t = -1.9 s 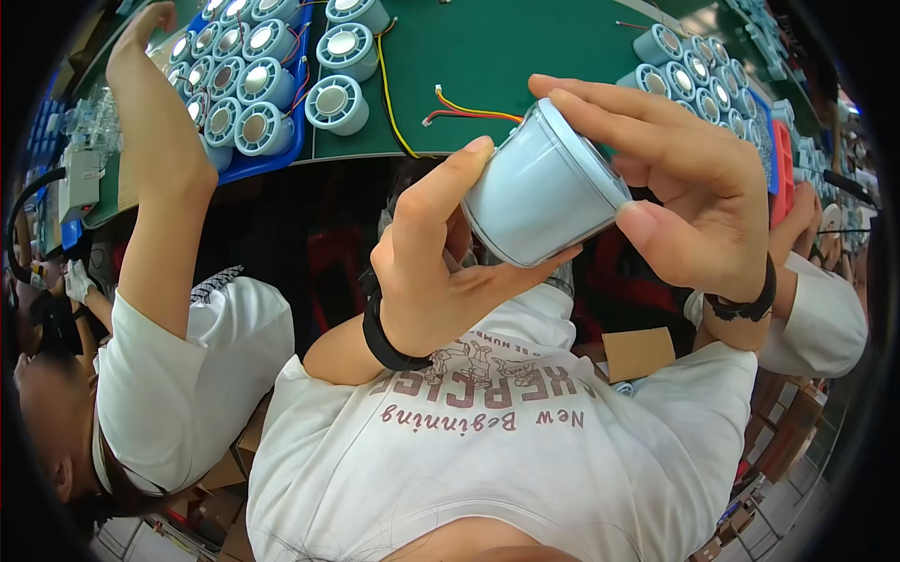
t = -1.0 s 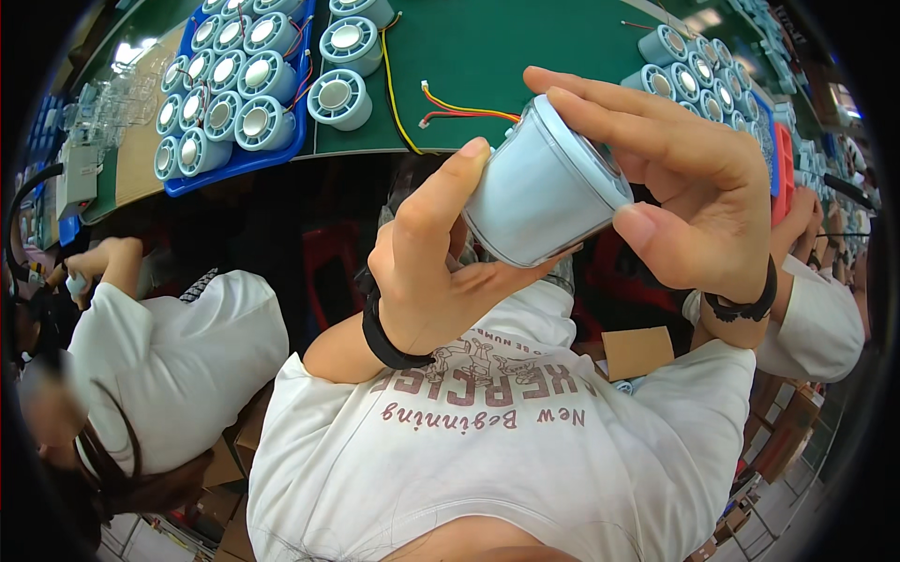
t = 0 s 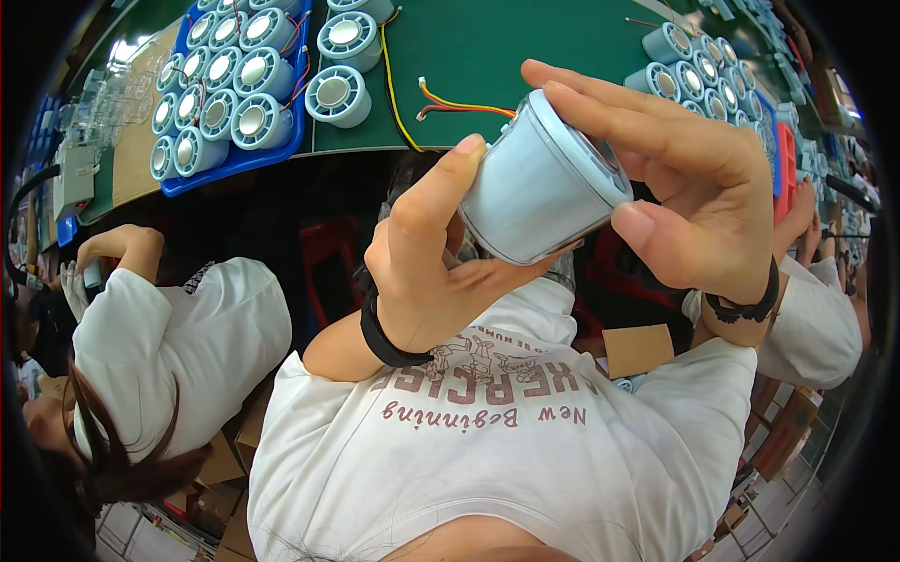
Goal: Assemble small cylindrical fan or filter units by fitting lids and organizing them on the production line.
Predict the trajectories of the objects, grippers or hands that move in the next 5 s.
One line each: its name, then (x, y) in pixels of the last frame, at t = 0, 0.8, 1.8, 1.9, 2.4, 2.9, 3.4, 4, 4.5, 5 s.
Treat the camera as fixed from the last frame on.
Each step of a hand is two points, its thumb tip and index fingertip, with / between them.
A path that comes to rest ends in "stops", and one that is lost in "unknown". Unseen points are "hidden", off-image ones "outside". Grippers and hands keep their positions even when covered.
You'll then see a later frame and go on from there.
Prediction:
light blue cylindrical fan unit: (543, 178) (461, 110) (574, 122) (575, 126) (512, 73) (459, 47) (492, 90) (295, 65) (513, 73) (564, 113)
clear plastic bottle with white cap: hidden hidden (549, 236) (549, 236) (549, 236) (558, 236) (541, 231) (552, 232) (581, 234) hidden
small white wiping cloth: hidden hidden (574, 281) (525, 287) (483, 253) hidden hidden hidden hidden hidden
left hand: (557, 233)/(477, 138) (518, 149)/(439, 87) (570, 160)/(556, 77) (571, 164)/(557, 80) (535, 112)/(497, 34) (490, 82)/(445, 13) (522, 119)/(471, 40) (353, 36)/outside (540, 115)/(492, 21) (564, 161)/(527, 70)
right hand: (635, 221)/(557, 107) (480, 188)/(487, 125) (586, 276)/(577, 278) (541, 284)/(533, 291) (482, 240)/(494, 240) (518, 259)/(516, 262) (510, 252)/(504, 256) (515, 258)/(513, 257) (518, 250)/(535, 234) (537, 255)/(538, 256)

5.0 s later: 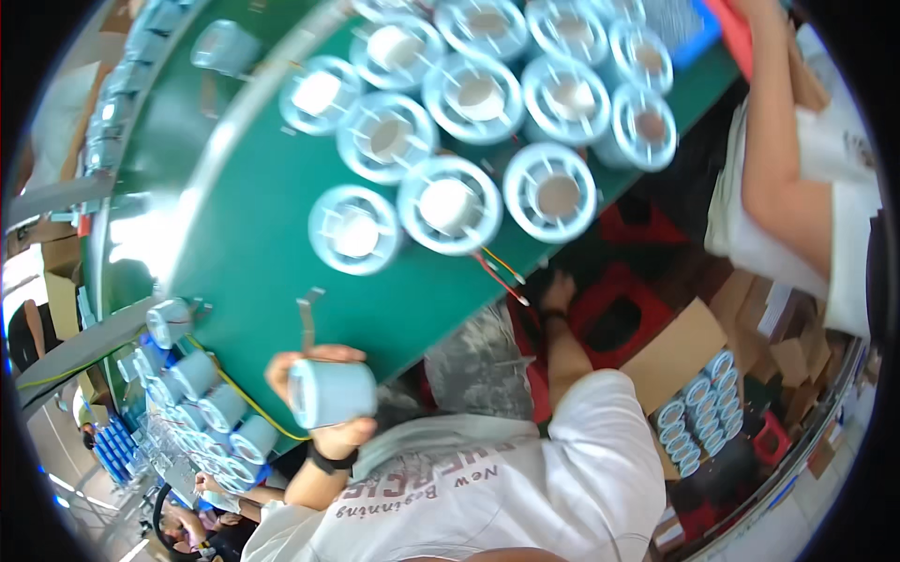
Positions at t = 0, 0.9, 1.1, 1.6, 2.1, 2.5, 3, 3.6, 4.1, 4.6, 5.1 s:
light blue cylindrical fan unit: (332, 393) (277, 374) stops
light blue cylindrical fan unit: hidden (147, 28) (147, 28) outside (103, 268) (256, 508) (159, 339) (254, 176) stops
light blue cylindrical fan unit: hidden (134, 79) (134, 79) (134, 79) (134, 79) (134, 79) (134, 79) outside outside (84, 301) outside
small white wiping cloth: hidden outside outside (221, 229) (169, 32) (137, 171) (143, 276) hidden hidden (139, 40) (274, 520)
left hand: (373, 427)/(290, 352) (333, 363)/(256, 381) (410, 448)/(392, 454) (384, 484)/(381, 494) (384, 503)/(304, 498) (318, 526)/(220, 477) (247, 496)/(228, 432) (294, 407)/(278, 382) (299, 405)/(280, 388) (351, 453)/(313, 443) (353, 549)/(257, 499)

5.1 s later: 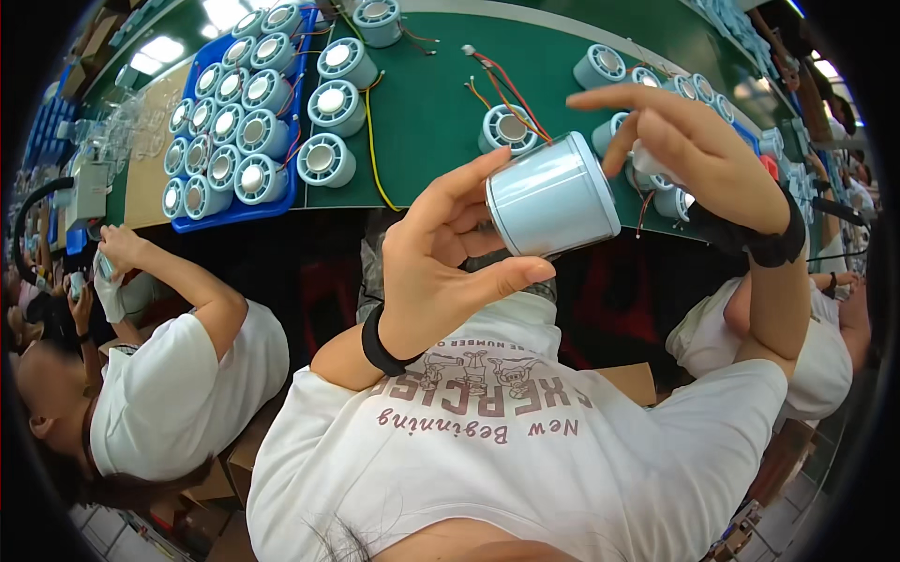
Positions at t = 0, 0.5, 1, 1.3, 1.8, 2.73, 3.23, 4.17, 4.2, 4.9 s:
light blue cylindrical fan unit: (553, 195) (583, 129) (596, 99) stops
light blue cylindrical fan unit: hidden hidden outside outside (636, 22) (548, 127) (596, 28) (654, 65) stops
light blue cylindrical fan unit: hidden hidden outside outside outside outside outside (649, 29) (649, 28) (539, 143)
small white wiping cloth: (650, 159) (631, 134) hidden hidden hidden (624, 116) (654, 35) hidden hidden (615, 130)
left hand: (547, 273)/(504, 149) (490, 192)/(492, 147) (476, 164)/(470, 126) (439, 167)/(438, 141) (458, 173)/(457, 144) (535, 186)/(506, 101) (464, 133)/(481, 101) (430, 159)/(425, 129) (430, 158)/(427, 129) (531, 209)/(489, 100)
right hand: (630, 184)/(589, 133) (610, 184)/(591, 106) (600, 108)/(620, 79) outside (641, 34)/(631, 2) (598, 144)/(561, 92) (639, 76)/(595, 2) (657, 44)/(636, 11) (658, 45)/(635, 12) (580, 168)/(530, 89)

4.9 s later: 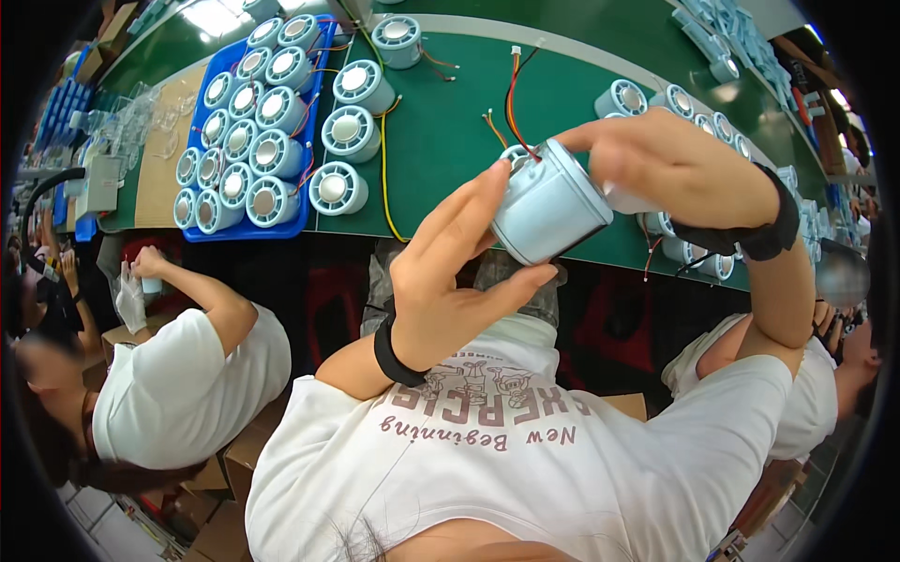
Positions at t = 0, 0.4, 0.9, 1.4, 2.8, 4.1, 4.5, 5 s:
light blue cylindrical fan unit: (551, 202) (552, 220) (652, 78) (641, 82) stops
small white wiping cloth: (629, 198) (635, 194) hidden hidden (581, 321) hidden hidden hidden
left hand: (536, 269)/(505, 164) (507, 256)/(503, 173) (474, 222)/(472, 154) (496, 248)/(502, 196) (536, 252)/(544, 240) (500, 195)/(414, 121) (510, 210)/(405, 129) (536, 344)/(551, 266)
right hand: (589, 238)/(548, 143) (602, 244)/(538, 149) (665, 98)/(645, 52) (675, 137)/(640, 78) (577, 338)/(565, 306) (525, 296)/(529, 312) (529, 287)/(538, 289) (592, 349)/(602, 326)

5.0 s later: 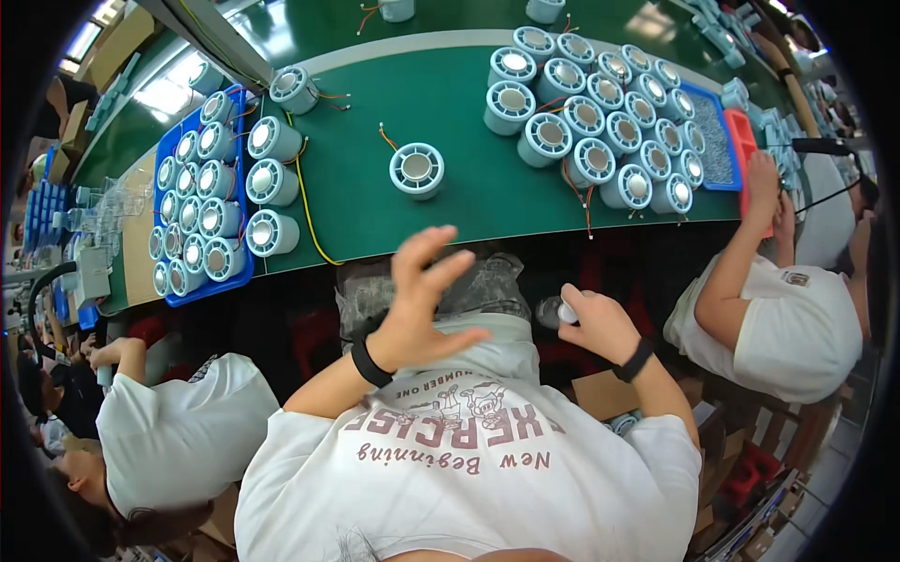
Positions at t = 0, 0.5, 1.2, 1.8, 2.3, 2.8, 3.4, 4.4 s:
light blue cylindrical fan unit: (416, 170) (416, 170) (416, 170) (401, 201) (310, 252) (358, 262) (364, 253) (474, 169)
clear plastic bottle with white cap: (554, 312) (512, 279) (500, 126) (399, 54) (386, 79) stops
small white wiping cloth: hidden (572, 269) (570, 36) outside (422, 13) (439, 275) (444, 262) hidden
left hand: (484, 330)/(458, 246) (524, 334)/(515, 235) (393, 197)/(340, 135) (430, 225)/(382, 178) (360, 280)/(298, 190) (403, 318)/(357, 214) (406, 305)/(350, 206) (482, 205)/(462, 144)
right hand: (568, 324)/(571, 298) (525, 294)/(549, 254) (530, 30)/(519, 34) outside (394, 32)/(416, 14) (440, 284)/(409, 261) (458, 285)/(418, 251) (638, 23)/(643, 1)

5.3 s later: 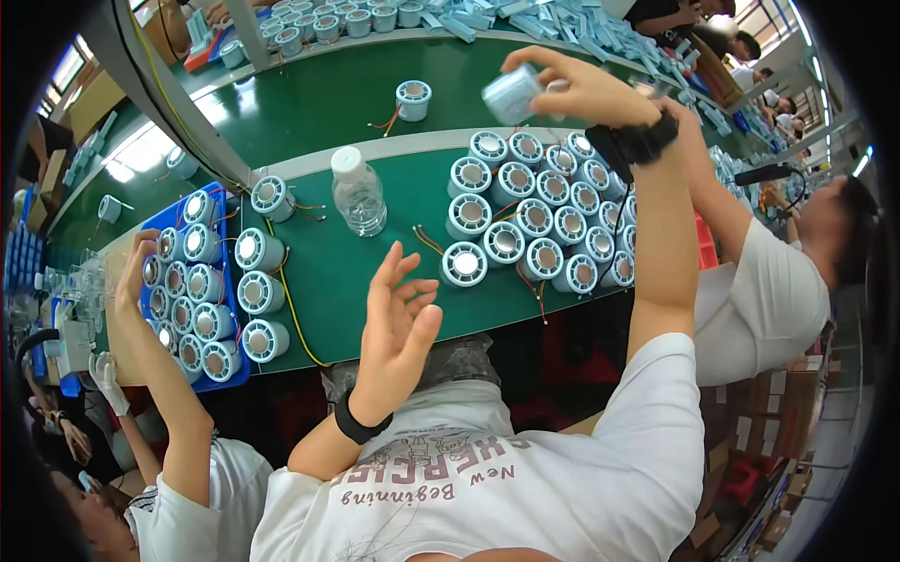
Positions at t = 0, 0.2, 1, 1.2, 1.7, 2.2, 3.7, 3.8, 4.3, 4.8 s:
light blue cylindrical fan unit: (512, 94) (436, 278) (403, 298) (395, 299) (395, 299) (395, 299) (409, 361) (402, 363) (440, 144) (396, 191)
light blue cylindrical fan unit: (412, 100) (412, 100) (444, 99) (422, 195) (401, 392) (412, 402) hidden hidden (487, 301) (487, 301)
small white wiping cloth: (555, 90) (491, 254) (470, 87) (482, 168) (488, 389) (472, 397) (455, 365) (448, 364) hidden hidden
left hand: (441, 312)/(390, 245) (394, 315)/(373, 245) (421, 330)/(385, 267) (432, 346)/(366, 272) (437, 419)/(371, 354) (394, 415)/(427, 378) (428, 376)/(359, 355) (425, 376)/(338, 369) (332, 365)/(272, 340) (289, 339)/(235, 322)
right hand: (540, 109)/(511, 77) (480, 279)/(400, 259) (467, 114)/(431, 82) (455, 205)/(401, 147) (482, 421)/(425, 329) (467, 415)/(429, 329) (416, 385)/(396, 314) (411, 388)/(380, 315) (438, 157)/(423, 119) (377, 179)/(340, 132)

